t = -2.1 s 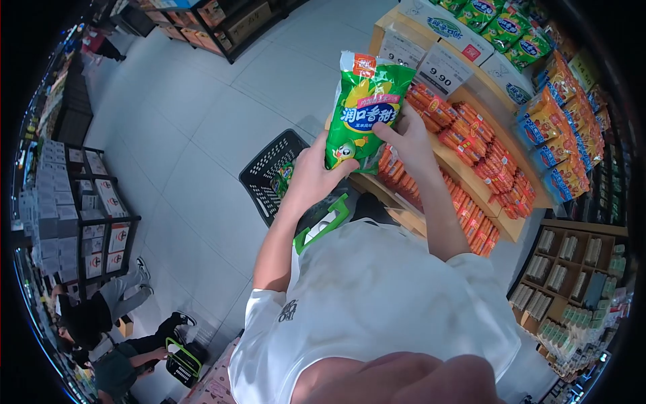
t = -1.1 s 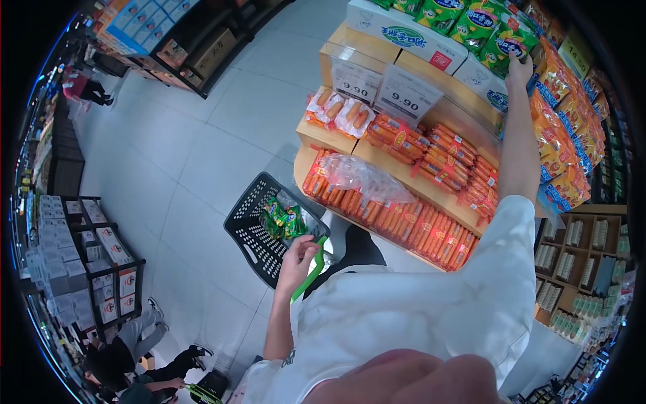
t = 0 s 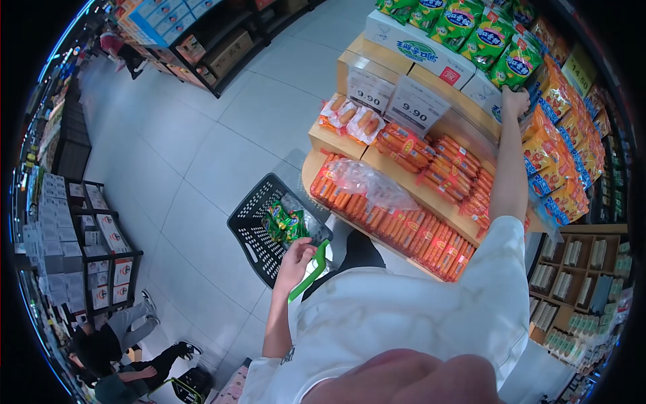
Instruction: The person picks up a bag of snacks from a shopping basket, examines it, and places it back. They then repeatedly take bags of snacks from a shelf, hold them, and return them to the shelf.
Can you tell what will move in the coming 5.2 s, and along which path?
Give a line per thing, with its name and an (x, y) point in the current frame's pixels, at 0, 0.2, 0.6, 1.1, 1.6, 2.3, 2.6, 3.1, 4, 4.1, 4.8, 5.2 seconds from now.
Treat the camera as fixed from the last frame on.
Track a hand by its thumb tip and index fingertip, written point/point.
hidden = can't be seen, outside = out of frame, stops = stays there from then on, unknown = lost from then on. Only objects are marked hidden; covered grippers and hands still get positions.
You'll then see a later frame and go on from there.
green snack bag: hidden hidden hidden (274, 214) (274, 214) (277, 215) (275, 218) (266, 226) (292, 221) (298, 212) (279, 239) (306, 233)
left hand: (311, 250)/(310, 241) (308, 252)/(307, 244) (300, 263)/(298, 257) (281, 256)/(282, 255) (282, 229)/(283, 227) (281, 223)/(284, 221) (277, 227)/(276, 228) (258, 237)/(257, 236) (291, 272)/(292, 272) (280, 281)/(275, 275) (276, 286)/(276, 278) (301, 276)/(292, 254)
right hand: (505, 84)/(524, 90) (484, 83)/(501, 77) (319, 252)/(305, 239) (315, 278)/(306, 274) (315, 275)/(310, 271) (314, 275)/(311, 272) (314, 274)/(311, 270) (315, 273)/(309, 269) (293, 220)/(283, 216) (295, 219)/(292, 205) (272, 264)/(268, 239) (299, 258)/(300, 228)

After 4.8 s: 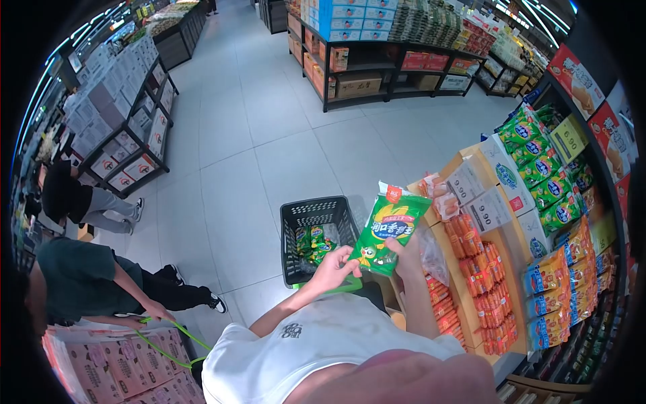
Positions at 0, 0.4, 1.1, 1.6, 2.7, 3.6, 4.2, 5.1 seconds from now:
green snack bag: (389, 230) (410, 238) (462, 238) (546, 185) (503, 159) stops
left hand: (358, 263)/(360, 259) (392, 263)/(390, 247) (441, 255)/(442, 237) (417, 261)/(420, 255) (400, 257)/(401, 253) (330, 249)/(329, 249) (320, 251)/(320, 253) (319, 251)/(318, 253)
right hand: (386, 240)/(391, 223) (408, 247)/(413, 230) (466, 244)/(473, 232) (543, 185)/(549, 186) (512, 159)/(522, 162) (353, 284)/(351, 276) stops

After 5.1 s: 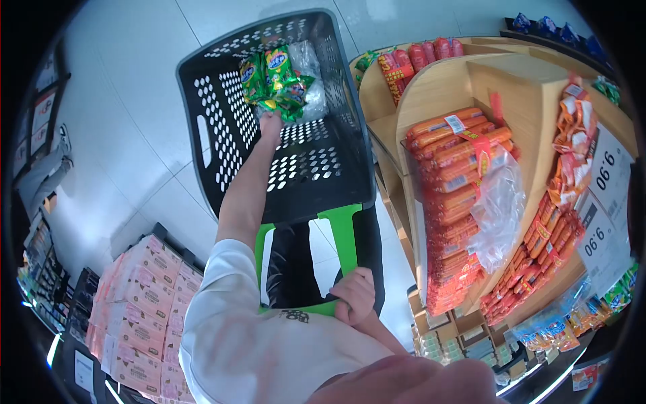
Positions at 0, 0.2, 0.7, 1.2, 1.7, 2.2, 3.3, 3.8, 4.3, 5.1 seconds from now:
green snack bag: (275, 100) (272, 111) outside (547, 371) hidden hidden hidden hidden hidden hidden
left hand: (280, 111)/(278, 114) (267, 131)/(263, 135) outside (418, 392)/(430, 375) (414, 365)/(420, 350) (412, 363)/(418, 350) (403, 366)/(407, 353) (398, 361)/(403, 348) (380, 355)/(382, 337) (263, 182)/(265, 182)
right hand: (338, 296)/(335, 290) (343, 299)/(337, 296) (434, 388)/(407, 368) (542, 389)/(557, 368) unknown

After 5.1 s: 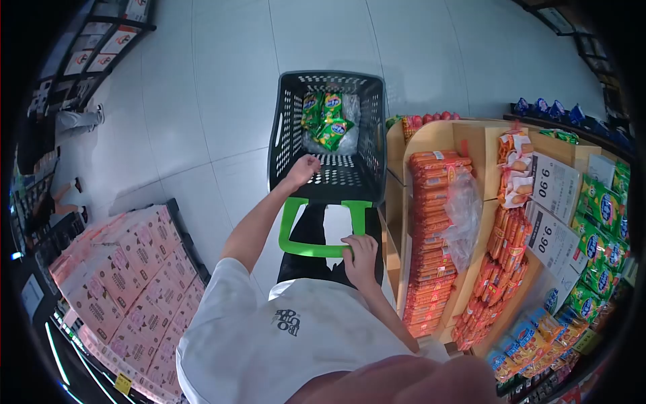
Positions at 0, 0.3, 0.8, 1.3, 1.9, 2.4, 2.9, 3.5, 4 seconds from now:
green snack bag: (312, 109) (312, 109) (315, 105) (313, 114) (342, 113) (456, 318) (559, 381) (580, 278) (580, 282)
left hand: (319, 163)/(318, 165) (318, 152)/(318, 154) (317, 121)/(316, 119) (310, 121)/(309, 117) (329, 128)/(330, 123) (386, 300)/(390, 306) (391, 292)/(402, 284) (395, 264)/(402, 256) (393, 263)/(400, 255)
right hand: (346, 250)/(346, 242) (349, 241)/(347, 237) (347, 240)/(349, 236) (347, 237)/(350, 235) (350, 239)/(350, 235) (463, 279)/(460, 252) (558, 362)/(564, 359) (579, 270)/(581, 273) (580, 278)/(581, 281)

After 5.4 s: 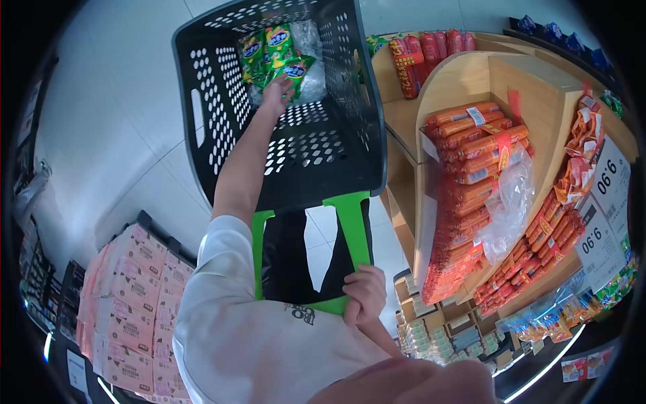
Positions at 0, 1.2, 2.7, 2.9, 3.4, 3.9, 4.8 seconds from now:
green snack bag: (279, 45) (274, 56) outside (500, 390) (586, 336) (588, 290) (588, 269)
left hand: (283, 78)/(286, 73) (271, 77)/(268, 78) outside outside (449, 385)/(460, 374) (441, 379)/(452, 372) (420, 380)/(429, 372)
right hand: (349, 291)/(347, 287) (345, 291)/(350, 286) (509, 383)/(504, 391) (519, 375)/(523, 364) (588, 328)/(589, 327) (589, 284)/(587, 287) (582, 262)/(580, 270)

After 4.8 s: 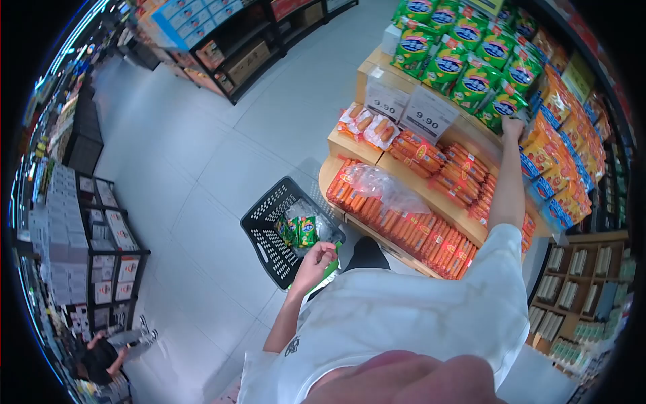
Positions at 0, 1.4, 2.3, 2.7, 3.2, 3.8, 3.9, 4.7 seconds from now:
green snack bag: (306, 231) (306, 231) (306, 231) (306, 231) (314, 226) (303, 246) (297, 245) (322, 244)
left hand: (330, 253)/(334, 249) (311, 261)/(313, 261) (310, 249)/(311, 248) (313, 246)/(311, 246) (322, 235)/(323, 237) (310, 252)/(313, 254) (303, 252)/(307, 253) (324, 277)/(326, 263)
right hand: (503, 115)/(517, 117) (341, 279)/(333, 275) (343, 280)/(337, 278) (343, 281)/(339, 279) (342, 281)/(339, 279) (340, 277)/(334, 273) (342, 279)/(334, 274) (339, 220)/(331, 219)

